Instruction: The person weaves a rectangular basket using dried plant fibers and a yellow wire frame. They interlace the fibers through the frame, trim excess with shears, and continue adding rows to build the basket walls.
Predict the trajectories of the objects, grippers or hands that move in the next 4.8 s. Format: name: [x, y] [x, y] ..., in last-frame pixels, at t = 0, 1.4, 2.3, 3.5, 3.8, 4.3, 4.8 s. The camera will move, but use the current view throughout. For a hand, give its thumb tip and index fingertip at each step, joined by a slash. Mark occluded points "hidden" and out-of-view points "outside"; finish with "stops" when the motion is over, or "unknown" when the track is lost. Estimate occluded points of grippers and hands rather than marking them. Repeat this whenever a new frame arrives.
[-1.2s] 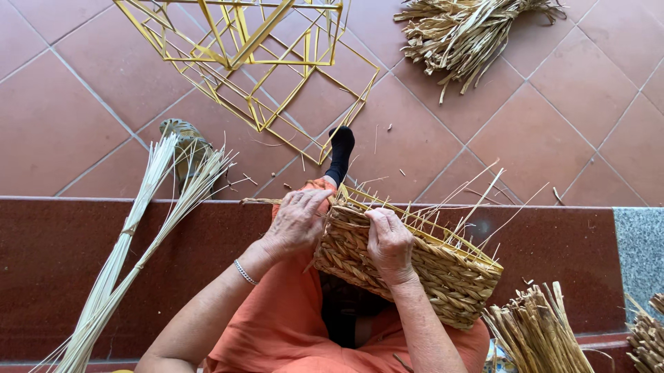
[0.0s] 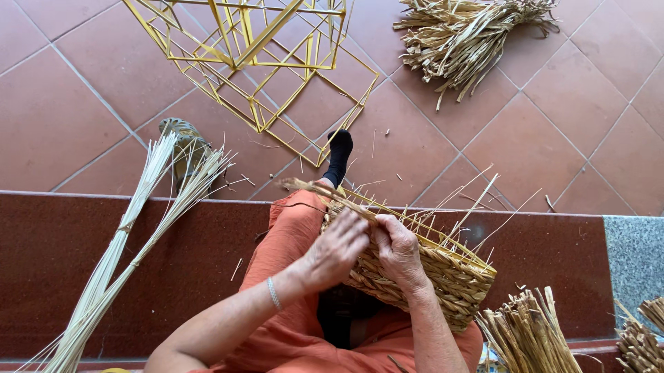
dried brown fiber strand: [327, 195] [342, 213] [333, 209] [346, 174] [356, 200] [371, 176] [368, 190]
dried tan fiber strand: hidden hidden [299, 189] [299, 189] [299, 189] [301, 196] [275, 194]
left hand: [351, 250]/[361, 239] [345, 204]/[344, 199] [325, 229]/[326, 214] [335, 207]/[348, 195] [339, 221]/[348, 211] [341, 220]/[350, 210] [333, 221]/[344, 214]
right hand: [374, 225]/[372, 219] [363, 215]/[364, 213] [363, 213]/[355, 204] [351, 235]/[352, 226] [353, 239]/[351, 229] stops

